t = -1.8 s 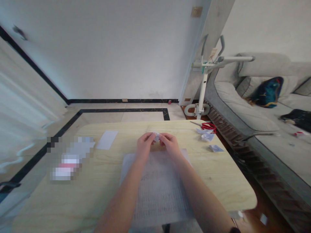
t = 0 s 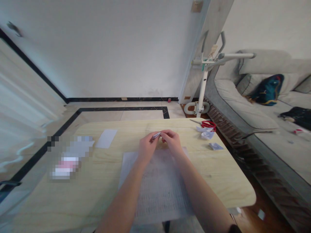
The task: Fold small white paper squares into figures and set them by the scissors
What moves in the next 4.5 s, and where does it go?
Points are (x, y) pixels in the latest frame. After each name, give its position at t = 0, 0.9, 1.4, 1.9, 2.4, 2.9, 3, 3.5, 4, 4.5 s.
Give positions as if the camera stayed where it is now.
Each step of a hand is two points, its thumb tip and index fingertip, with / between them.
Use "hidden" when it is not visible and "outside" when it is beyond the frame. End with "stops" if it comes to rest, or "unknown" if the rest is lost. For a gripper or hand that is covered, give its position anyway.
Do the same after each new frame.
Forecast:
left hand: (159, 136)/(161, 133) (159, 136)/(162, 134) (159, 137)/(161, 134) (158, 137)/(161, 134) (157, 138)/(162, 134) (159, 138)/(163, 134) (158, 137)/(161, 134) (162, 141)/(161, 132) (154, 134)/(156, 129) (155, 134)/(156, 130)

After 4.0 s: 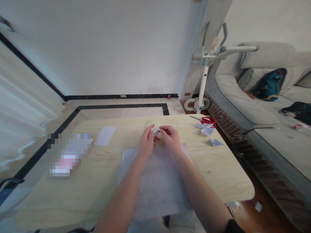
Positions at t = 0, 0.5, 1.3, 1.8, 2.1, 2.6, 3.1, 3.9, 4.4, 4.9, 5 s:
left hand: (153, 131)/(155, 126) (153, 131)/(155, 127) (157, 131)/(157, 129) (158, 132)/(158, 133) (157, 131)/(158, 135) (156, 132)/(158, 139) (154, 133)/(156, 140) stops
right hand: (161, 130)/(160, 129) (158, 132)/(158, 132) (163, 128)/(163, 132) (161, 129)/(160, 134) (161, 129)/(161, 134) (161, 129)/(161, 135) (161, 129)/(160, 131) (160, 129)/(161, 135) (159, 130)/(160, 136) (160, 130)/(163, 136) (160, 130)/(163, 136)

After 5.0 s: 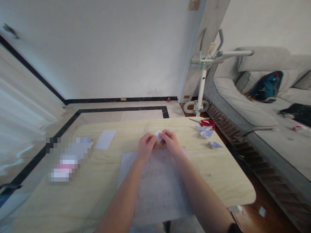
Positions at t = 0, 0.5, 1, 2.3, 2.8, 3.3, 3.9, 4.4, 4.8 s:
left hand: (156, 136)/(156, 144) (155, 134)/(154, 144) (158, 138)/(156, 145) (152, 136)/(153, 145) (154, 135)/(153, 146) (155, 136)/(152, 144) (154, 137)/(149, 146) stops
right hand: (160, 133)/(163, 139) (160, 133)/(162, 140) (159, 136)/(160, 141) (159, 135)/(162, 142) (159, 136)/(161, 143) (158, 137)/(159, 142) (160, 141)/(163, 144) (160, 142)/(164, 145) (161, 143)/(166, 146)

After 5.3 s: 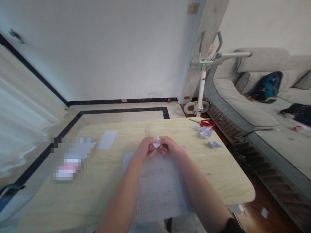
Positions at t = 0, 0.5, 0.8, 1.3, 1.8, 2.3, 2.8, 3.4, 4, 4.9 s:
left hand: (156, 140)/(150, 146) (156, 138)/(151, 148) (157, 139)/(151, 147) (157, 138)/(154, 144) (157, 138)/(153, 144) (158, 138)/(155, 143) (157, 136)/(155, 141) (157, 137)/(155, 142) (156, 136)/(154, 143) (155, 134)/(155, 132)
right hand: (159, 142)/(162, 146) (158, 142)/(161, 145) (158, 141)/(162, 145) (160, 139)/(164, 143) (160, 138)/(164, 144) (159, 141)/(162, 144) (158, 141)/(161, 144) (159, 139)/(160, 143) (158, 139)/(161, 146) (157, 137)/(160, 138)

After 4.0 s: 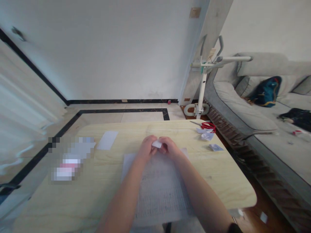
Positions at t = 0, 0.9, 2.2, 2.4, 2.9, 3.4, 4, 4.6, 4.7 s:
small folded white paper: (157, 144) (158, 137) (159, 135) (157, 134) (158, 136) stops
left hand: (157, 138)/(155, 144) (156, 135)/(156, 134) (160, 137)/(162, 133) (159, 136)/(160, 135) (159, 135)/(159, 140) (155, 134)/(158, 136) stops
right hand: (159, 140)/(162, 148) (158, 138)/(161, 139) (162, 134)/(161, 133) (163, 134)/(163, 134) (161, 135)/(160, 136) stops

